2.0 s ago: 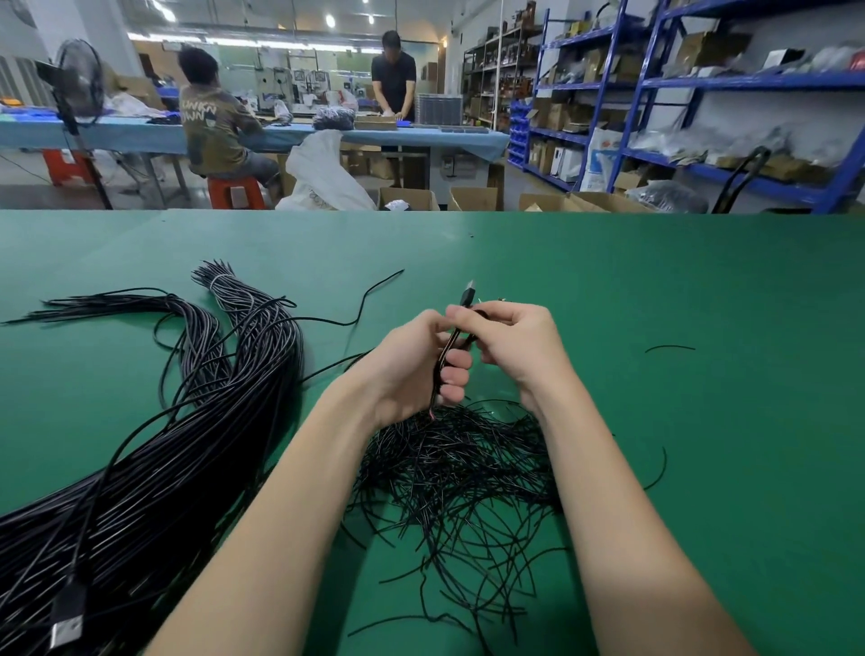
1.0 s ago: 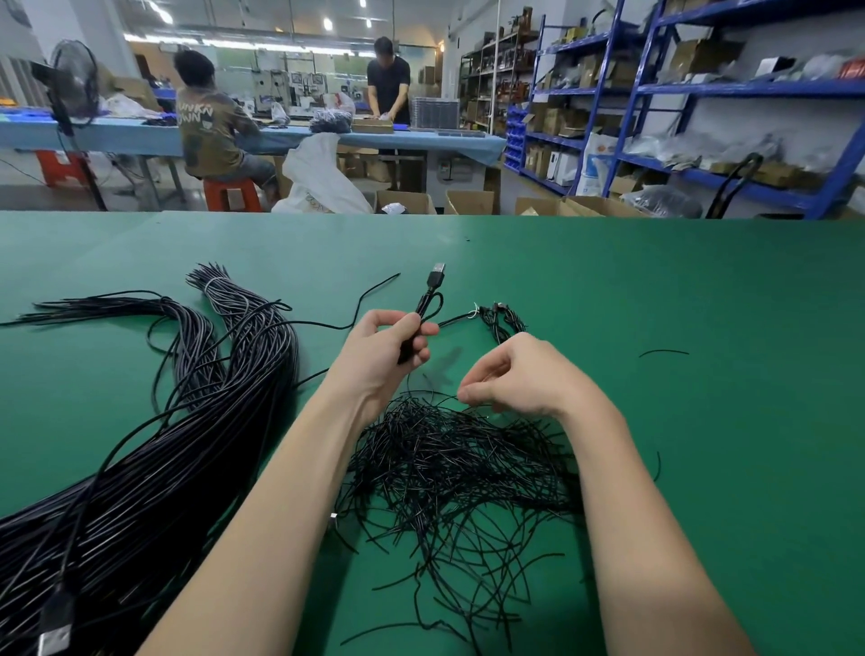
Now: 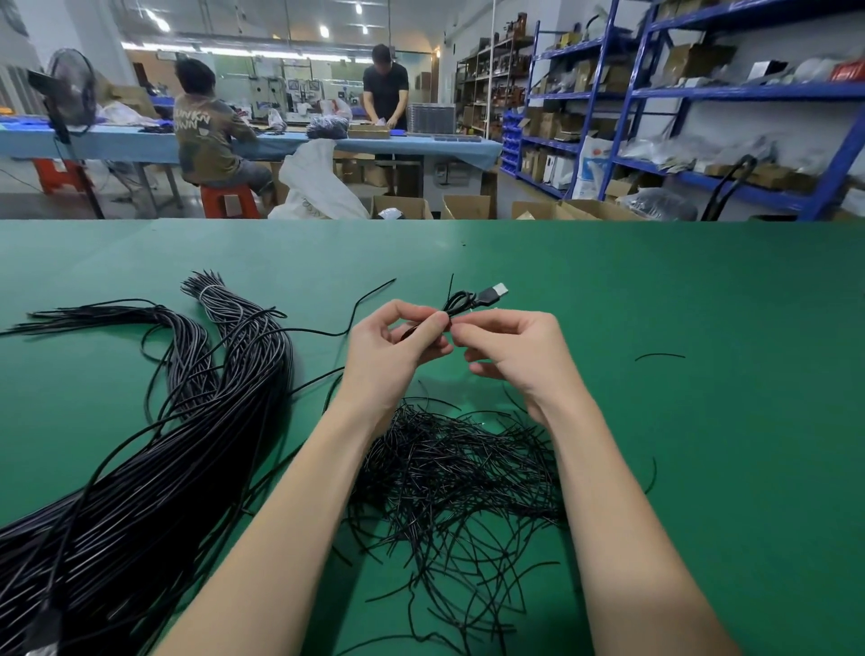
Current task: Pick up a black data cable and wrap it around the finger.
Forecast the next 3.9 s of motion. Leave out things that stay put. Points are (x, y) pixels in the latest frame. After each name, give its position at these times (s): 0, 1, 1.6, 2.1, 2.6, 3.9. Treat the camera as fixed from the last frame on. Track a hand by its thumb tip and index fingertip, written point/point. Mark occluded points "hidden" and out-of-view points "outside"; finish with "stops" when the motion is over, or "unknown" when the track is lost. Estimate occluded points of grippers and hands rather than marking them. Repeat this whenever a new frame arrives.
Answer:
black USB data cable: (439, 317) (458, 335) (468, 337) (481, 359) (468, 362) (447, 340)
black twist tie: (449, 300) (445, 322) (456, 322) (464, 349) (462, 355) (448, 336)
left hand: (441, 319)/(436, 323) (451, 330)/(458, 333) (459, 331)/(474, 330) (465, 352)/(476, 351) (464, 363)/(464, 360) (446, 340)/(442, 336)
right hand: (450, 330)/(449, 326) (464, 350)/(463, 340) (483, 362)/(473, 353) (480, 366)/(463, 360) (465, 344)/(460, 346) (451, 336)/(452, 338)

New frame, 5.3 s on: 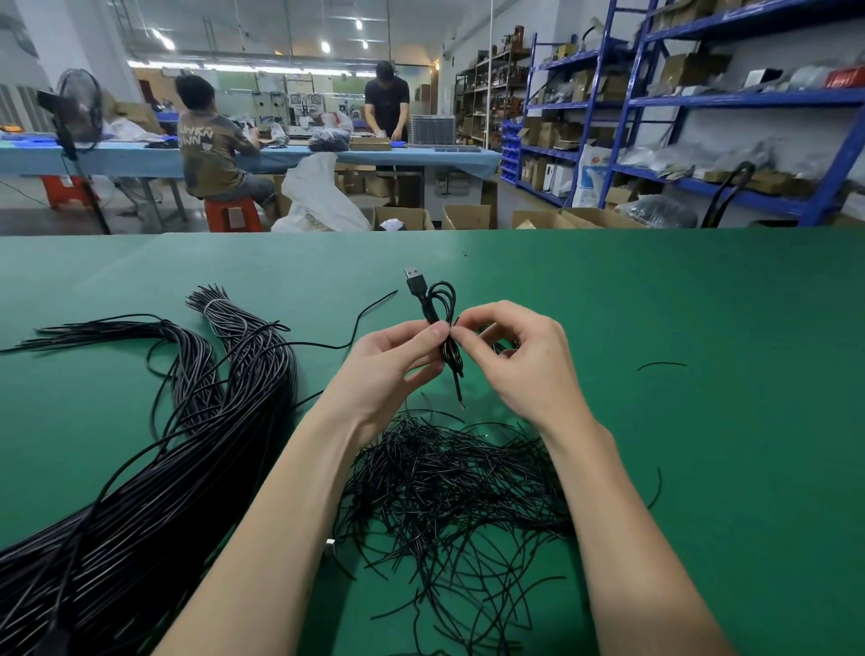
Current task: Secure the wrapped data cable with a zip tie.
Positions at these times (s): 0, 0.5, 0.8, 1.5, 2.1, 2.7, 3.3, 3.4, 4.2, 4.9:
black USB data cable: (445, 333) (448, 338) (430, 345) (430, 342) (442, 336) (428, 342) (408, 339) (405, 342) (396, 345) (408, 350)
black twist tie: (450, 329) (463, 339) (450, 340) (445, 340) (455, 332) (444, 340) (435, 337) (435, 339) (430, 343) (430, 347)
left hand: (446, 329)/(455, 333) (459, 342)/(459, 340) (442, 342)/(445, 348) (439, 341)/(447, 346) (449, 332)/(454, 332) (437, 336)/(444, 343) (428, 330)/(441, 342) (429, 331)/(441, 344) (428, 337)/(439, 349) (427, 341)/(435, 353)
right hand: (452, 328)/(454, 332) (464, 341)/(461, 350) (463, 354)/(459, 339) (451, 353)/(452, 337) (457, 326)/(462, 347) (452, 353)/(452, 347) (441, 343)/(438, 341) (439, 345)/(446, 326) (434, 350)/(439, 341) (438, 350)/(437, 350)

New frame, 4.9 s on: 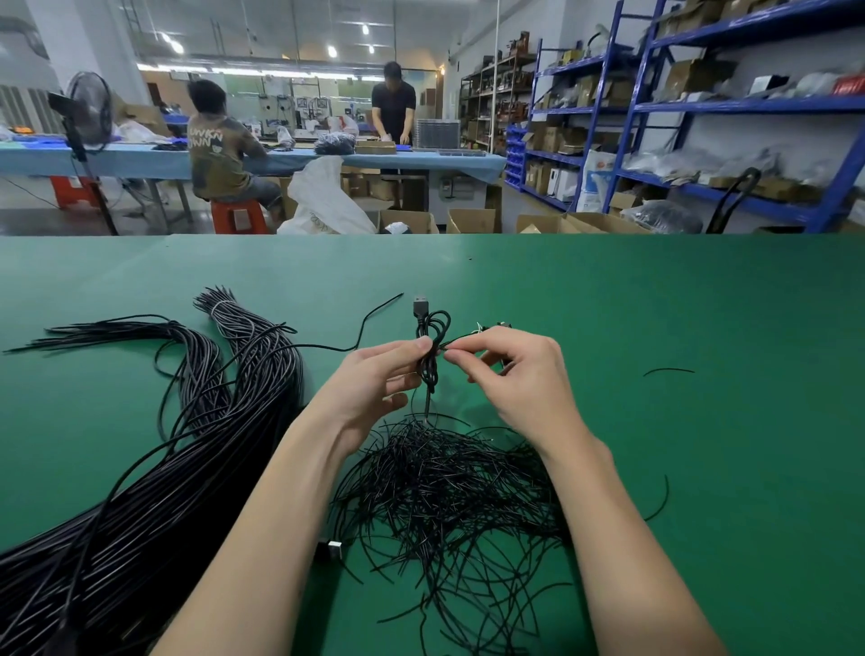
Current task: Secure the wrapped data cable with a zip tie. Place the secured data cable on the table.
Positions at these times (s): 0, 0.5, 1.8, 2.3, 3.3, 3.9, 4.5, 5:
black USB data cable: (428, 350) (415, 335) (475, 351) (464, 358) stops
black USB data cable: hidden hidden (435, 349) (359, 386) (344, 382) (398, 328) (447, 354) (443, 351)
black data cable with stripped end: hidden hidden (442, 347) (356, 388) (336, 365) (366, 337) (316, 410) (316, 410)
left hand: (436, 343)/(444, 356) (428, 330)/(430, 337) (418, 360)/(422, 363) (353, 395)/(344, 378) (335, 349)/(341, 346) (398, 339)/(396, 350) (429, 352)/(411, 367) (438, 340)/(432, 337)
right hand: (446, 353)/(445, 352) (433, 351)/(434, 356) (483, 371)/(480, 368) (471, 397)/(468, 399) (342, 394)/(348, 385) (445, 288)/(438, 274) (485, 339)/(481, 351) (455, 358)/(454, 373)

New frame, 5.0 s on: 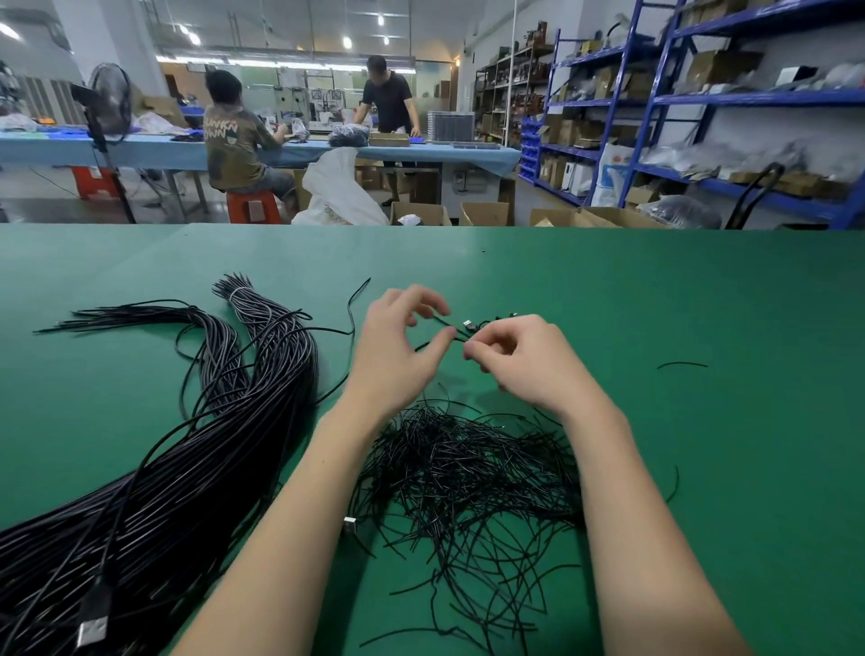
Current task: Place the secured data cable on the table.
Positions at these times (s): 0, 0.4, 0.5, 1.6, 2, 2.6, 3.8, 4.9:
black USB data cable: (457, 337) (445, 368) (436, 372) (444, 358) (417, 337) (412, 357) (430, 364) (424, 355)
left hand: (452, 325)/(447, 322) (413, 291)/(463, 303) (408, 292)/(459, 297) (453, 299)/(513, 364) (380, 281)/(455, 291) (419, 287)/(489, 345) (429, 292)/(495, 332) (422, 297)/(461, 313)
right hand: (468, 345)/(467, 359) (453, 395)/(452, 402) (453, 408)/(450, 415) (450, 288)/(452, 308) (444, 363)/(439, 384) (460, 368)/(473, 374) (471, 378)/(477, 392) (474, 322)/(477, 329)

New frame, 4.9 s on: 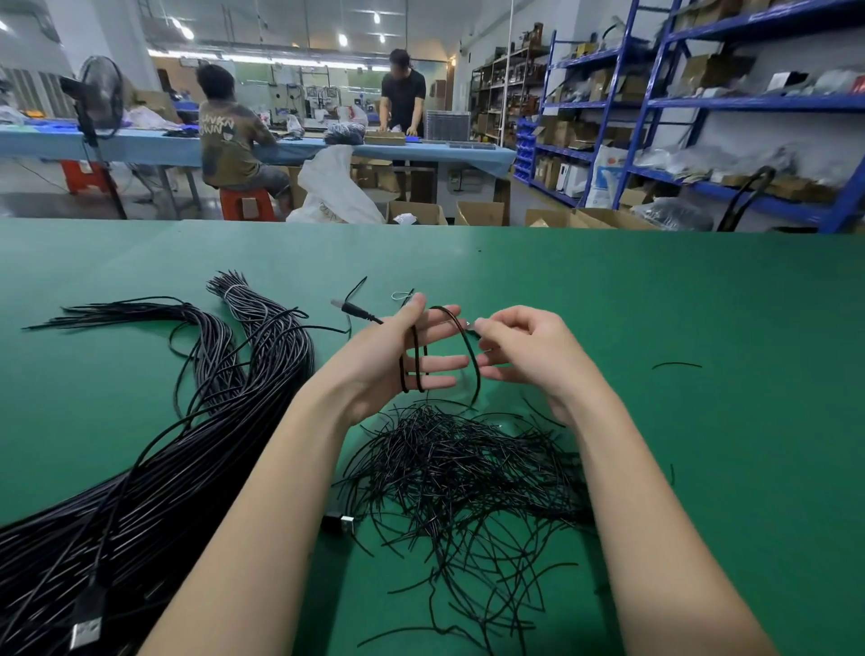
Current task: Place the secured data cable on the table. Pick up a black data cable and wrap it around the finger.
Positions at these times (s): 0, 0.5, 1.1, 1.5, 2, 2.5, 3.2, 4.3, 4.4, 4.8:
black USB data cable: (423, 354) (425, 347) (420, 345) (438, 381) (424, 351) (429, 365) (429, 368) (459, 355) stops
left hand: (422, 296)/(460, 312) (426, 299)/(448, 332) (420, 292)/(474, 314) (463, 340)/(487, 389) (419, 306)/(456, 328) (457, 328)/(468, 343) (458, 336)/(472, 348) (457, 318)/(457, 340) (456, 313)/(457, 338) (482, 363)/(482, 348)
right hand: (474, 321)/(476, 329) (437, 318)/(421, 334) (437, 382)/(460, 415) (468, 343)/(463, 351) (451, 331)/(449, 336) (445, 347)/(445, 347) (445, 377)/(448, 373) (473, 319)/(468, 333) (468, 323)/(466, 329) (467, 326)/(475, 330)

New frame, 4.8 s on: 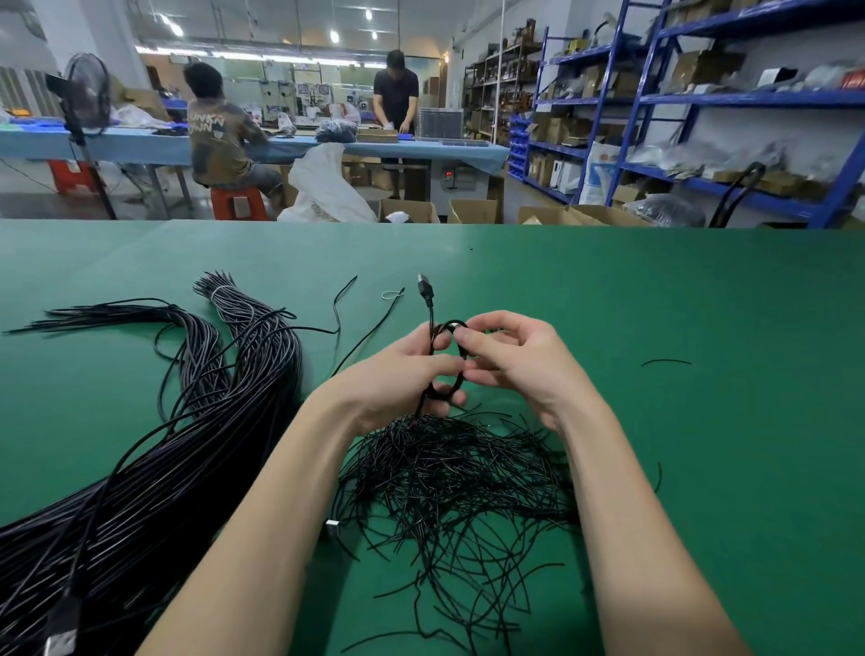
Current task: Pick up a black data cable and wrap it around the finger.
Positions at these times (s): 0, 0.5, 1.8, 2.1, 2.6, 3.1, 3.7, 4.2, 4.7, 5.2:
black USB data cable: (446, 358) (464, 342) (431, 331) (445, 335) (467, 329) (440, 316) (458, 315) (469, 361) (475, 391) (438, 354)
black twist tie: hidden hidden (466, 328) (450, 331) (448, 315) (433, 334) (443, 314) (461, 364) (467, 374) (448, 334)
left hand: (469, 364)/(469, 349) (475, 349)/(464, 349) (429, 335)/(446, 341) (435, 333)/(440, 356) (447, 316)/(453, 355) (420, 304)/(430, 330) (443, 306)/(446, 319) (463, 353)/(462, 365) (464, 378)/(456, 393) (447, 339)/(449, 346)
right hand: (453, 327)/(462, 330) (453, 327)/(451, 343) (480, 330)/(471, 326) (456, 337)/(453, 333) (451, 336)/(455, 335) (435, 346)/(442, 339) (457, 332)/(443, 333) (477, 372)/(468, 360) (466, 368)/(466, 371) (454, 328)/(451, 336)

